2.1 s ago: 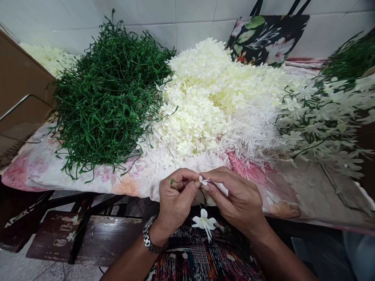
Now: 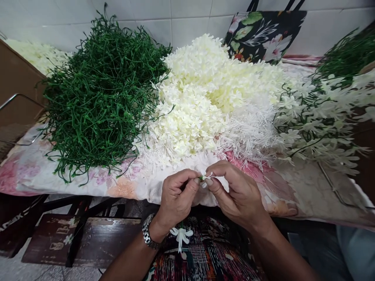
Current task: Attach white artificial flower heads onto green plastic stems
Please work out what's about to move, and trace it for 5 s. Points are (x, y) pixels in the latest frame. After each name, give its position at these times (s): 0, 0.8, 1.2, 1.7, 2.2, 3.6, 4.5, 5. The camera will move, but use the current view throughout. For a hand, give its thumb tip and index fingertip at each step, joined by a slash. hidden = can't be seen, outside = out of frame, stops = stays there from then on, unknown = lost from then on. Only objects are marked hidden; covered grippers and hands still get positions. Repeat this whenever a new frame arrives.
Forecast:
white flower head: (206, 180) (198, 174) (202, 176) (206, 179) (207, 181) (208, 189) stops
left hand: (200, 177)/(202, 188) (194, 176)/(195, 189) (195, 175)/(201, 182) (199, 177)/(204, 184) (200, 179)/(205, 188) (202, 184)/(205, 197) stops
right hand: (209, 178)/(207, 181) (203, 174)/(201, 180) (205, 179)/(202, 174) (212, 181)/(205, 179) (214, 180)/(210, 185) (211, 188)/(223, 201) (209, 185)/(218, 198) (210, 185)/(216, 196)

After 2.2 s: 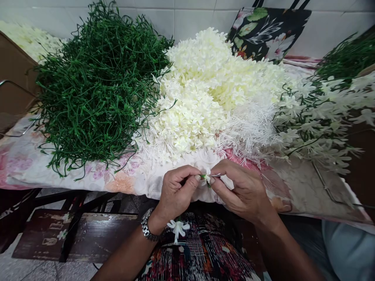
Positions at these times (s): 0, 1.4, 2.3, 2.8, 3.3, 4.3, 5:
white flower head: (207, 177) (208, 185) (210, 185) (207, 184) (204, 175) (203, 178) (209, 182)
left hand: (201, 175)/(205, 184) (203, 180)/(206, 192) (202, 180)/(206, 194) (200, 178)/(205, 191) (199, 171)/(201, 180) (199, 171)/(199, 181) (200, 173)/(202, 182)
right hand: (215, 176)/(211, 181) (211, 183)/(223, 197) (210, 181)/(218, 193) (210, 181)/(216, 192) (206, 176)/(215, 188) (209, 176)/(212, 189) (217, 180)/(223, 195)

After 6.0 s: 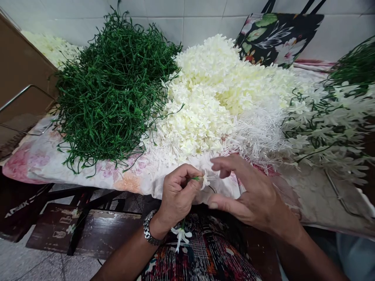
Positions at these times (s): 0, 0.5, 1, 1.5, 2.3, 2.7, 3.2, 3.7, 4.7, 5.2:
white flower head: (205, 181) (206, 182) (214, 182) (210, 181) (207, 180) (204, 175) (203, 175) (207, 175) (210, 183) (211, 183)
left hand: (201, 178)/(202, 182) (200, 178)/(202, 183) (199, 178)/(200, 185) (201, 180)/(204, 189) (203, 177)/(205, 190) (202, 175)/(202, 189) (199, 175)/(204, 186) (201, 175)/(205, 184) (205, 179)/(208, 189) (205, 178)/(207, 189)
right hand: (206, 195)/(208, 167) (211, 183)/(202, 179) (217, 181)/(214, 184) (216, 181)/(211, 187) (215, 176)/(210, 186) (210, 174)/(208, 185) (210, 175)/(205, 185) (212, 179)/(207, 169) (210, 179)/(207, 179) (210, 179)/(210, 180)

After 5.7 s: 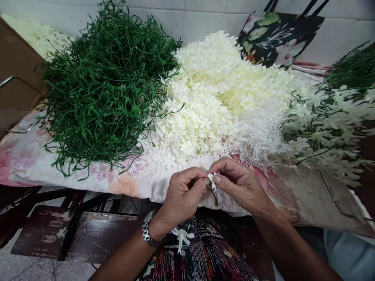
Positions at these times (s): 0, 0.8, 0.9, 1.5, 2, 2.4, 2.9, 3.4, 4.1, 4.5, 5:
green stem with white flower: (183, 219) (188, 212) (189, 213) (190, 212) (187, 208) (188, 213) (192, 215) (192, 216) (184, 212) stops
white flower head: (212, 180) (209, 174) (209, 174) (206, 172) (213, 175) (211, 176) (206, 172) (205, 170) (211, 173) (207, 173) (203, 171)
bare green plastic stem: (213, 194) (212, 188) (212, 188) (211, 189) (216, 193) (214, 193) (211, 191) (209, 190) (209, 195) (206, 195) (206, 191)
left hand: (210, 177)/(212, 188) (208, 170)/(212, 183) (208, 170)/(212, 183) (208, 169)/(209, 181) (212, 170)/(209, 177) (207, 171)/(210, 179) (202, 168)/(206, 176) (201, 168)/(206, 177) (209, 172)/(211, 180) (204, 174)/(207, 182) (201, 170)/(198, 185)
right hand: (212, 176)/(209, 176) (207, 170)/(211, 171) (206, 170)/(211, 172) (206, 169)/(212, 173) (220, 175)/(217, 176) (218, 174)/(215, 180) (211, 169)/(208, 173) (210, 170)/(205, 174) (216, 171)/(213, 175) (215, 173)/(211, 177) (210, 172)/(206, 178)

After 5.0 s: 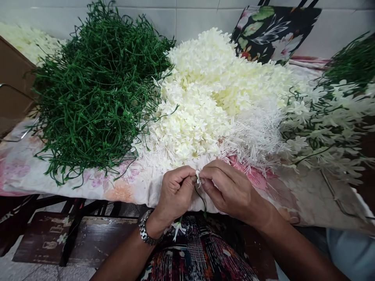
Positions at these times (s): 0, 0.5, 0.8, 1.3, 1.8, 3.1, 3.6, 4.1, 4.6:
green stem with white flower: (180, 214) (181, 214) (181, 215) (179, 212) (181, 215) (280, 171) stops
white flower head: (198, 176) (196, 176) (196, 176) (194, 183) (198, 181) hidden hidden hidden hidden
bare green plastic stem: (202, 197) (200, 197) (200, 199) (203, 204) (203, 201) (197, 182) (195, 182) (202, 189) (196, 193)
left hand: (197, 175)/(194, 191) (195, 176)/(188, 193) (196, 176)/(190, 194) (200, 181)/(198, 191) (198, 179)/(196, 194) (174, 179)/(185, 175) (181, 187)/(194, 184) (189, 187)/(204, 184) (193, 188)/(205, 181)
right hand: (206, 177)/(201, 183) (205, 181)/(201, 189) (204, 182)/(200, 189) (218, 188)/(209, 187) (208, 182)/(201, 186) (359, 163)/(354, 150) (205, 195)/(203, 200) (216, 193)/(208, 194) (209, 190)/(197, 185)

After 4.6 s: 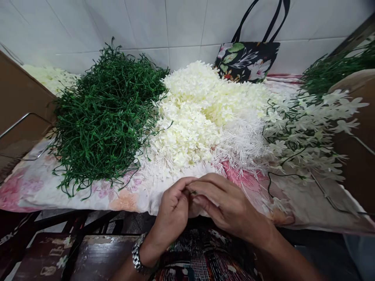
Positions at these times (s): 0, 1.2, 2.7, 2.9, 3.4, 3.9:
bare green plastic stem: (192, 195) (180, 196) (187, 216) (187, 217) (187, 219) (184, 219)
left hand: (190, 192)/(201, 184) (185, 177)/(187, 179) (190, 189)/(193, 189) (189, 189)/(192, 187) (192, 189)/(194, 193) (198, 190)/(198, 195)
right hand: (203, 190)/(193, 187) (211, 161)/(208, 169) (209, 185)/(204, 188) (208, 186)/(203, 190) (205, 192)/(198, 193) (206, 196)/(199, 200)

